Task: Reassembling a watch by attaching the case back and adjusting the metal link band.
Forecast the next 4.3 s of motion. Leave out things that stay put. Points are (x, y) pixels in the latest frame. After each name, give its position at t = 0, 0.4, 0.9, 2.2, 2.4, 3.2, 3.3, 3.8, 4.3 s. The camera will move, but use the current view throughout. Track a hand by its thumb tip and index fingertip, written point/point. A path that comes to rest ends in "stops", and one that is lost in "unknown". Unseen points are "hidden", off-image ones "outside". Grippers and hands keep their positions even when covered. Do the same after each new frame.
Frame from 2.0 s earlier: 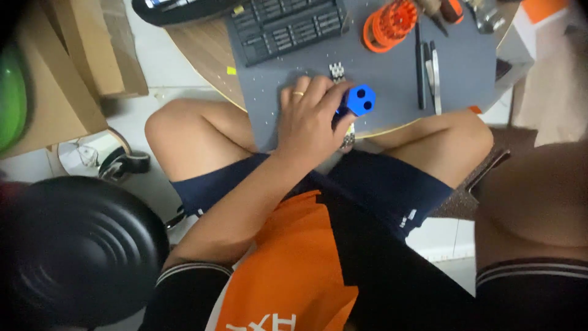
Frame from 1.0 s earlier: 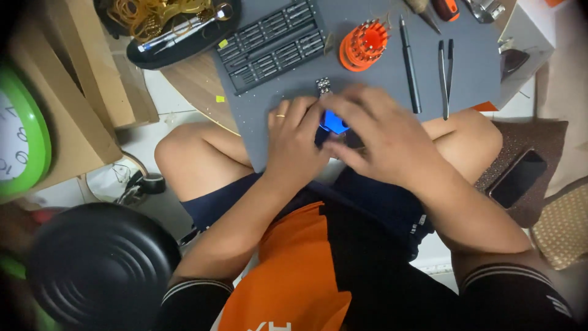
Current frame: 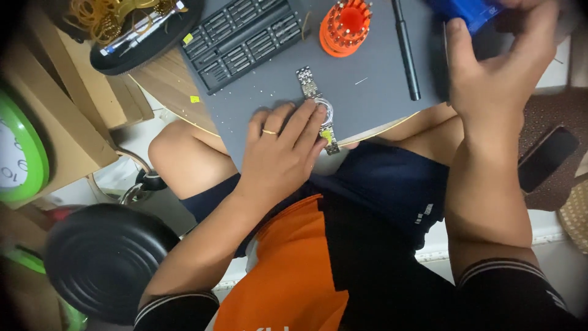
blue cylindrical watch tool: (467, 9) (455, 19) (409, 40) stops
silver watch with metal link band: (320, 111) (320, 111) (320, 111) (349, 126) (353, 133) (360, 152) (363, 149) stops
round metal watch case back: (322, 111) (322, 111) (320, 111) (350, 130) (354, 138) hidden hidden hidden (362, 151)
left hand: (323, 136)/(320, 104) (325, 136)/(321, 103) (324, 139)/(323, 102) (335, 151)/(335, 128) (337, 154)/(338, 134) (349, 167)/(349, 148) (350, 167)/(350, 146) (363, 153)/(345, 159) (356, 157)/(356, 157)
right hand: (457, 21)/outside (441, 40)/(482, 5) (345, 113)/(341, 86) (355, 140)/(358, 104) (359, 152)/(364, 119) (368, 159)/(380, 150) (371, 158)/(382, 148) (371, 151)/(375, 142) (366, 165)/(366, 147)

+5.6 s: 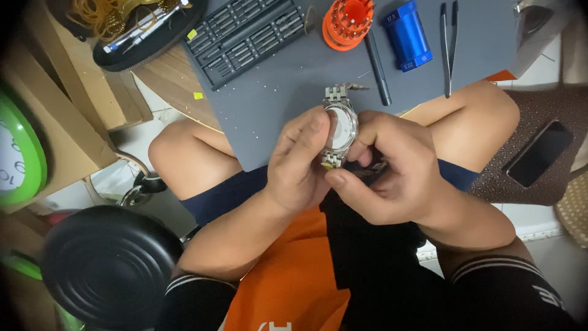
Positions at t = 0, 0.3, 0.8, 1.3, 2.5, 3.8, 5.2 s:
silver watch with metal link band: (338, 128) (349, 144) (364, 172) (373, 189) (379, 179) (357, 118) (359, 150)
round metal watch case back: (338, 128) (349, 144) hidden hidden hidden (358, 118) (445, 144)
left hand: (321, 120)/(347, 137) (331, 137)/(358, 151) (369, 173)/(346, 174) (380, 189)/(353, 191) (380, 185)/(361, 175) (345, 155)/(349, 116) (333, 181)/(351, 141)
right hand: (333, 174)/(355, 160) (342, 179)/(364, 153) (370, 176)/(369, 160) (375, 195)/(377, 184) (387, 185)/(393, 171) (368, 124)/(386, 89) (455, 147)/(471, 119)

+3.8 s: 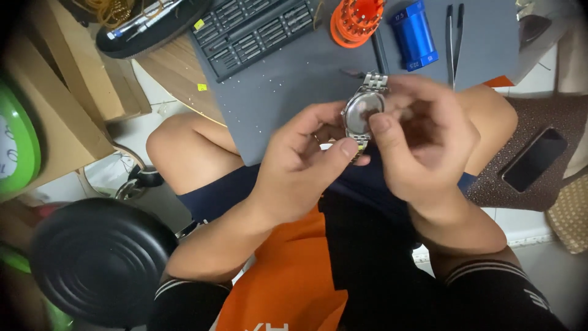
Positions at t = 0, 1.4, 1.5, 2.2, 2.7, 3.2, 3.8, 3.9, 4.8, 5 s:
silver watch with metal link band: (365, 112) (368, 142) (368, 145) (365, 152) (355, 148) (372, 143) (352, 147) (351, 149) (344, 151) (338, 139)
round metal watch case back: (366, 112) (452, 139) (460, 153) (424, 186) (405, 178) (413, 171) (418, 186) (418, 188) (407, 177) (397, 170)
left hand: (352, 149)/(357, 110) (341, 173)/(359, 133) (339, 173)/(356, 133) (338, 173)/(361, 139) (329, 166)/(353, 136) (340, 176)/(364, 131) (329, 183)/(346, 131) (327, 186)/(344, 130) (326, 184)/(340, 135) (321, 173)/(333, 125)
right hand: (375, 118)/(394, 83) (462, 142)/(479, 115) (460, 154)/(485, 139) (417, 194)/(456, 186) (402, 184)/(411, 199) (402, 181)/(422, 186) (405, 179)/(438, 187) (402, 178)/(438, 186) (381, 171)/(414, 169) (368, 161)/(385, 154)

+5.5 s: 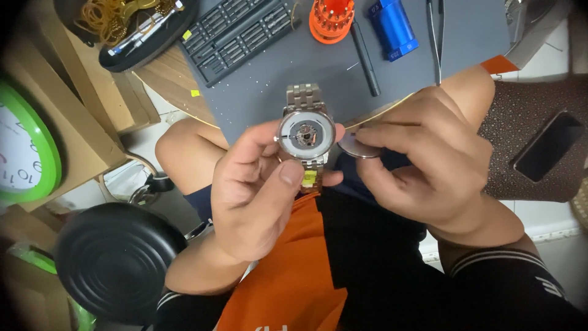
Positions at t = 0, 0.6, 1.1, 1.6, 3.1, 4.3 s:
silver watch with metal link band: (307, 134) (320, 125) (339, 130) (331, 127) (342, 136) (324, 147)
round metal watch case back: (359, 144) (365, 152) (344, 131) (336, 127) (349, 141) hidden
left hand: (295, 169)/(299, 122) (306, 158)/(313, 116) (326, 165)/(330, 121) (315, 153)/(330, 124) (336, 161)/(333, 144) (314, 154)/(314, 139)
right hand: (358, 142)/(363, 136) (359, 154)/(379, 143) (344, 142)/(352, 111) (334, 138)/(338, 118) (344, 156)/(351, 137) (337, 145)/(330, 136)

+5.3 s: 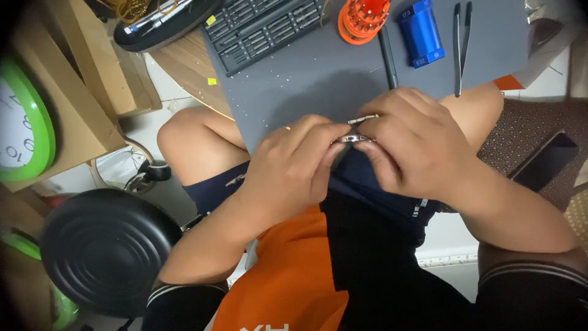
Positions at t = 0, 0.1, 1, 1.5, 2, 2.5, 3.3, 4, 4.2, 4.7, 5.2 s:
silver watch with metal link band: (353, 138) (354, 136) (359, 131) (356, 126) (354, 126) (352, 126) (356, 137) (349, 137) (350, 121) (313, 119) (347, 131)
round metal watch case back: hidden hidden (359, 135) (356, 130) (354, 130) (352, 130) hidden hidden hidden (308, 120) (346, 137)
left hand: (338, 143)/(344, 127) (338, 141)/(346, 126) (344, 141)/(350, 124) (340, 137)/(346, 121) (340, 137)/(348, 123) (338, 137)/(343, 124) (350, 145)/(353, 122) (346, 139)/(348, 132) (334, 132)/(339, 118) (287, 104)/(312, 99) (328, 140)/(334, 115)
right hand: (360, 136)/(363, 131) (358, 135)/(364, 129) (358, 138)/(366, 130) (354, 134)/(364, 129) (357, 131)/(367, 123) (362, 128)/(362, 125) (367, 137)/(365, 131) (357, 132)/(356, 127) (373, 131)/(404, 101) (330, 170)/(350, 140) (353, 148)/(362, 130)

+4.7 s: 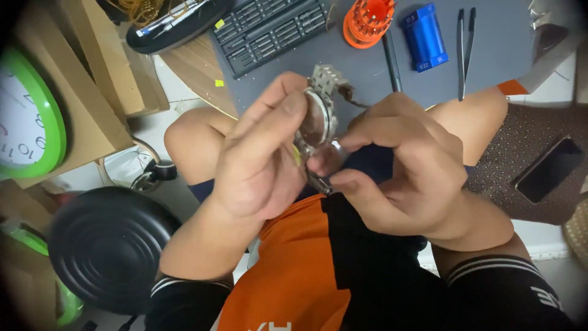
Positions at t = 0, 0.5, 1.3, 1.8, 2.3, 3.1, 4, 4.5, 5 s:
silver watch with metal link band: (317, 118) (349, 131) (365, 143) (366, 143) (379, 132) (308, 142) (254, 137) (261, 134) (312, 162)
round metal watch case back: (312, 119) (348, 137) (363, 148) hidden hidden (309, 147) (251, 139) (257, 134) (308, 165)
yellowish rubber band: (331, 17) (331, 17) (331, 17) (331, 17) (331, 17) (331, 17) hidden hidden (384, 141)
left hand: (293, 103)/(316, 99) (330, 139)/(337, 115) (362, 149)/(358, 141) (362, 151)/(362, 144) (370, 140)/(367, 142) (301, 142)/(309, 145) (246, 130)/(255, 134) (254, 127)/(262, 131) (306, 151)/(315, 162)
right hand: (332, 168)/(352, 139) (355, 147)/(364, 130) (370, 156)/(377, 154) (364, 158)/(376, 153) (384, 137)/(381, 145) (332, 142)/(340, 133) (315, 19)/(317, 6) (385, 323)/(387, 323) (392, 153)/(373, 123)

